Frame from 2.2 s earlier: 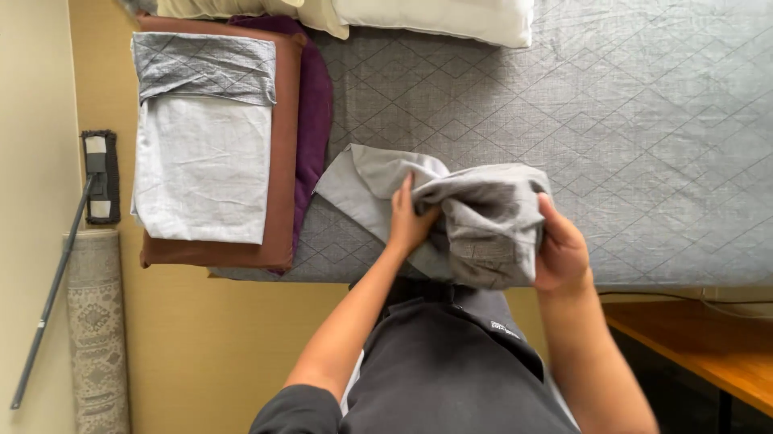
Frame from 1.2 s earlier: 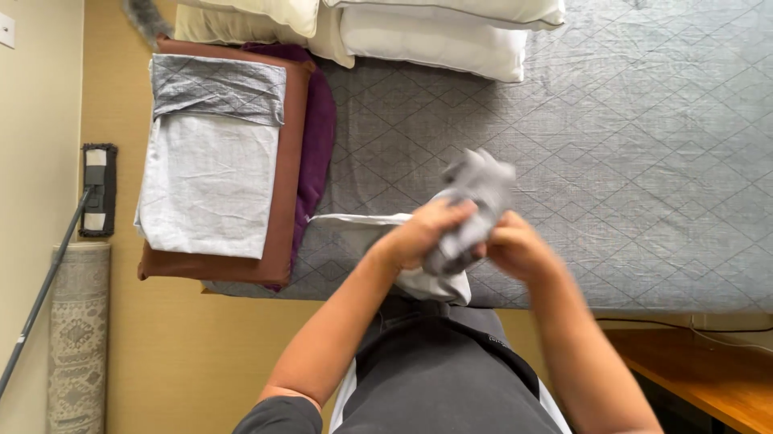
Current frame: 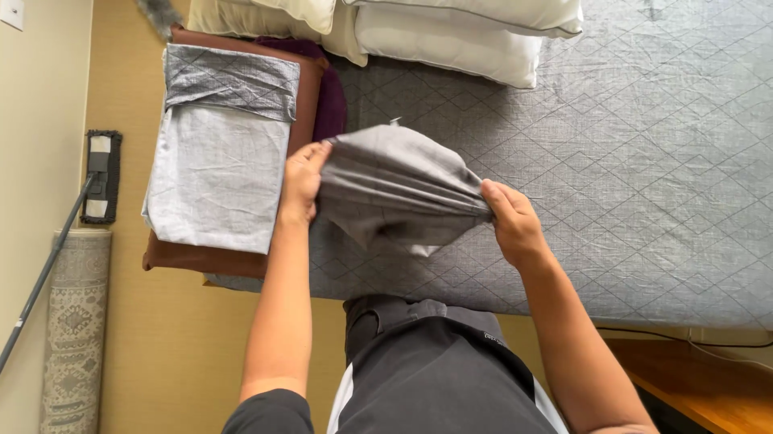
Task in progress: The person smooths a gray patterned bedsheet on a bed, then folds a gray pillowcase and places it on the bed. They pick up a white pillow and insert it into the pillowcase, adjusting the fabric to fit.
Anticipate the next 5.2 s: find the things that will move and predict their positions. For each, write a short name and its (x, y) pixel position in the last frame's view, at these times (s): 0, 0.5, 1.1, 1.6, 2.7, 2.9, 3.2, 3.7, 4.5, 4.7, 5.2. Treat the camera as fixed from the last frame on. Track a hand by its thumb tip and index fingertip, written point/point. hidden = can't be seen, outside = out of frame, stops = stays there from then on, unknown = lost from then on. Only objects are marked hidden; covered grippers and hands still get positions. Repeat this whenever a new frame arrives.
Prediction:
gray patterned pillowcase: (401, 187) (425, 205) (447, 218) (456, 225) (441, 252) (442, 248) (453, 240) (472, 244) (499, 252) (473, 227) (428, 208)
left hand: (327, 146)/(339, 156) (401, 193)/(414, 186) (340, 201)/(371, 198) (378, 207)/(375, 200) (396, 193)/(399, 219) (368, 168)/(377, 181) (434, 232)/(440, 235) (437, 266)/(435, 203) (403, 223)/(418, 228) (363, 193)/(391, 197) (479, 242)/(473, 254)
right hand: (488, 186)/(470, 198) (497, 193)/(505, 190) (610, 215)/(571, 179) (588, 201)/(534, 177) (490, 248)/(481, 230) (506, 250)/(485, 250) (516, 197)/(482, 200) (541, 209)/(492, 200) (535, 238)/(512, 224) (581, 209)/(550, 204) (435, 226)/(423, 220)

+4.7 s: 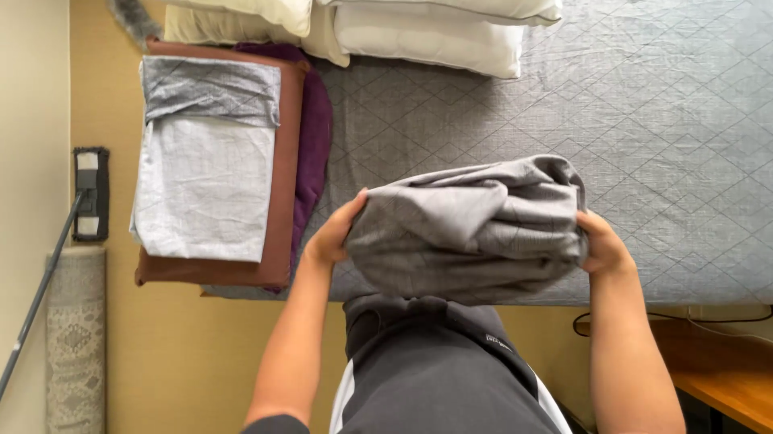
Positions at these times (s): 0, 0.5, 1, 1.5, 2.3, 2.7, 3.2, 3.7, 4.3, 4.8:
gray patterned pillowcase: (469, 229) (423, 212) (407, 192) (409, 180) (457, 208) (460, 200) (520, 203) (520, 225) (522, 239) (688, 64)
left hand: (358, 201)/(386, 203) (475, 243)/(469, 256) (357, 206)/(372, 198) (251, 178)/(276, 205) (454, 227)/(461, 217) (510, 257)/(510, 228) (436, 234)/(417, 204) (399, 138)/(402, 149) (450, 201)/(444, 218) (478, 130)/(511, 98)
right hand: (573, 206)/(544, 203) (431, 230)/(419, 225) (440, 198)/(426, 201) (604, 166)/(571, 169) (473, 223)/(480, 198) (483, 213)/(491, 196) (680, 190)/(668, 176) (635, 298)/(644, 269) (664, 261)/(648, 252) (755, 211)/(761, 169)

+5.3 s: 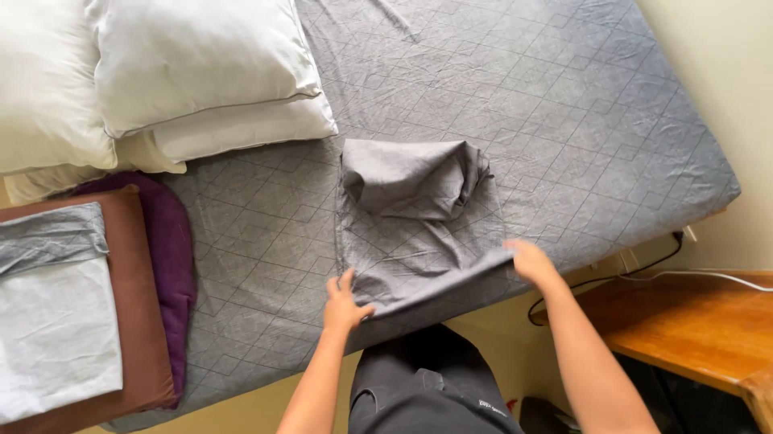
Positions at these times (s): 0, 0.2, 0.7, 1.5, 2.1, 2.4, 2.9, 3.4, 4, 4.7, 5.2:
gray patterned pillowcase: (420, 223) (416, 223) (423, 227) (414, 32) (425, 172) (426, 153) (423, 86) (434, 177) (427, 80) (464, 201) (504, 204)
left hand: (371, 310)/(349, 271) (401, 327)/(373, 290) (369, 307)/(365, 304) (243, 47)/outside (363, 307)/(369, 277) (337, 182)/(336, 178) (345, 224)/(350, 205) (387, 297)/(384, 288) (332, 192)/(317, 164) (487, 354)/(475, 336) (412, 208)/(401, 204)
right hand: (513, 249)/(503, 241) (517, 246)/(508, 225) (552, 275)/(543, 242) outside (548, 255)/(532, 237) (540, 102)/(532, 93) (569, 148)/(550, 129) (563, 239)/(544, 224) (579, 105)/(571, 94) (635, 213)/(619, 197) (506, 321)/(521, 303)

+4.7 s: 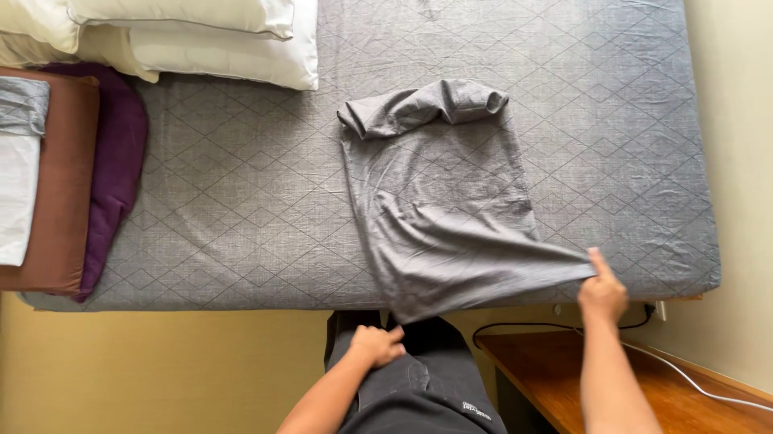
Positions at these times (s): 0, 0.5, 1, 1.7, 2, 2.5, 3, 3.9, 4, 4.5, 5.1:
gray patterned pillowcase: (441, 199) (469, 213) (454, 221) (387, 258) (401, 270) (389, 260) (377, 263) (356, 260) (362, 258) (341, 255) (345, 257)
left hand: (400, 351)/(400, 331) (376, 184)/(369, 177) (319, 126)/(327, 137) (212, 261)/(205, 263) (232, 301)/(220, 301) (215, 295)/(223, 296) (241, 280)/(232, 281) (233, 289)/(228, 277) (232, 289)/(233, 279) (213, 284)/(207, 284) (213, 287)/(213, 285)
right hand: (601, 273)/(594, 251) (427, 327)/(450, 316) (478, 355)/(480, 350) (566, 349)/(555, 341) (493, 425)/(489, 418) (405, 373)/(428, 368) (273, 312)/(283, 311) (241, 275)/(242, 268) (245, 271)/(248, 268) (235, 270)/(233, 276) (234, 265)/(236, 269)

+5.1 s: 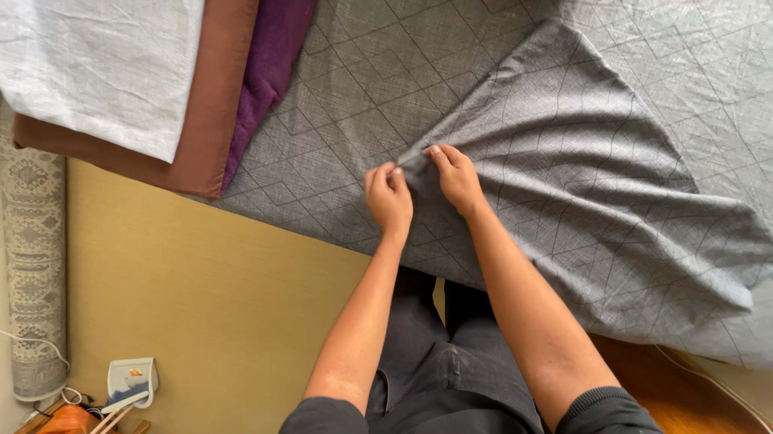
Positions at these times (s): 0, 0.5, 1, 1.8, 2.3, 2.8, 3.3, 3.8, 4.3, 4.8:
gray patterned pillowcase: (592, 199) (570, 193) (574, 201) (600, 223) (642, 275) outside (691, 187) (688, 236) (725, 218) (718, 209)
left hand: (400, 171)/(395, 167) (355, 193)/(360, 193) (333, 183)/(327, 181) (376, 179)/(374, 177) (409, 192)/(411, 194) outside (468, 227)/(457, 222) (499, 154)/(493, 146) (572, 89)/(564, 87) (557, 103)/(541, 101)
right hand: (431, 151)/(424, 153) (389, 195)/(394, 166) (436, 258)/(443, 229) (648, 348)/(644, 344) outside outside outside outside (611, 114)/(618, 85) (589, 117)/(609, 89)

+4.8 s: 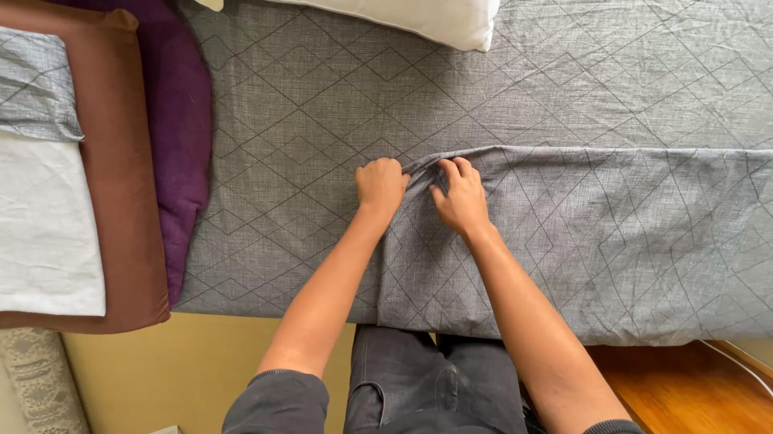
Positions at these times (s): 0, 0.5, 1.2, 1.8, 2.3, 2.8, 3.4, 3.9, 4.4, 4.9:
gray patterned pillowcase: (568, 244) (572, 247) (571, 256) (538, 268) (551, 270) (644, 167) (602, 135) (535, 201) (527, 212) (534, 218)
left hand: (407, 177)/(393, 178) (377, 100)/(369, 109) (399, 160)/(390, 155) (374, 145)/(368, 139) (375, 166)/(366, 159) outside (376, 249)/(375, 244) (368, 298)/(365, 295) (361, 299)/(356, 295) (409, 279)/(396, 265)
right hand: (432, 189)/(443, 160) (429, 193)/(441, 160) (436, 171)/(445, 154) (699, 197)/(703, 187) (762, 198)/(766, 189) outside outside (681, 320)/(681, 312) (673, 328)/(672, 322) (714, 323)/(718, 313)

